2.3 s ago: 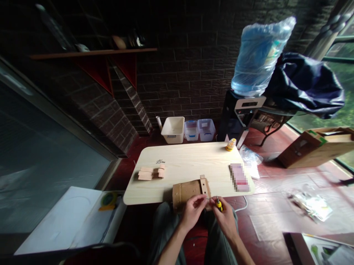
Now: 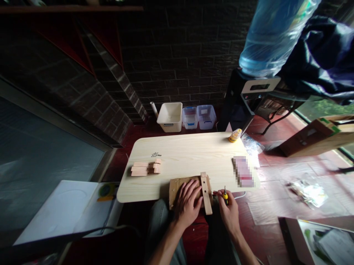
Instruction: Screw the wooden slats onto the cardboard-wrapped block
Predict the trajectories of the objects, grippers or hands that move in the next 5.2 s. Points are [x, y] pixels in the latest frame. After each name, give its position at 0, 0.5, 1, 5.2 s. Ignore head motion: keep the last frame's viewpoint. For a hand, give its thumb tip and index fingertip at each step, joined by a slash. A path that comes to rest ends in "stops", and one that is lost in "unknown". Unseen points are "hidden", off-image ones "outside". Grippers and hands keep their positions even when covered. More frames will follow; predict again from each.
yellow and black screwdriver: [226, 196] [224, 193] [213, 192] [220, 191]
small dark screw: [216, 193] [216, 191] [205, 189] [208, 191]
left hand: [200, 198]/[203, 187] [197, 195]/[203, 188] [201, 192]/[205, 191] [205, 192]/[207, 193]
right hand: [219, 194]/[218, 195] [218, 194]/[216, 191] [208, 196]/[206, 191] [214, 192]/[213, 193]

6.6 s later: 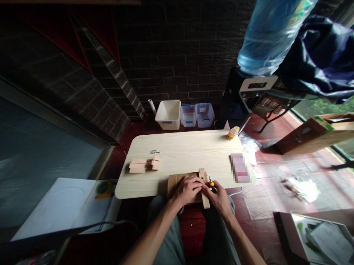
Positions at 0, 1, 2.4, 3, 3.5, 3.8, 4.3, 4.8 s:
yellow and black screwdriver: [212, 184] [211, 185] [209, 184] [217, 188] [212, 190] [207, 188] [204, 185] hidden
right hand: [204, 186]/[206, 187] [204, 187]/[206, 188] [203, 186]/[205, 187] [214, 192]/[212, 189] [211, 191]/[208, 189] [211, 191]/[205, 189] [205, 190]/[205, 188] [205, 190]/[203, 185]

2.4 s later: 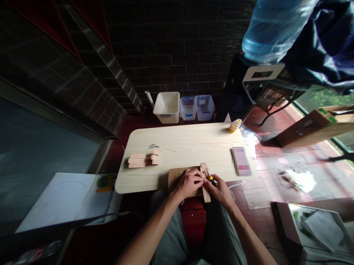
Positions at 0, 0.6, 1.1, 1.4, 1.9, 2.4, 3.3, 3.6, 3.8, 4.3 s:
yellow and black screwdriver: [211, 178] [219, 183] [214, 185] [209, 183] [206, 179] hidden hidden hidden hidden hidden
right hand: [205, 180]/[207, 181] [217, 187]/[215, 184] [214, 186]/[210, 184] [213, 186]/[207, 184] [208, 185]/[207, 183] [207, 185]/[205, 180] [208, 181]/[206, 180] [208, 180]/[206, 181] [208, 181]/[206, 181] [208, 182]/[203, 180]

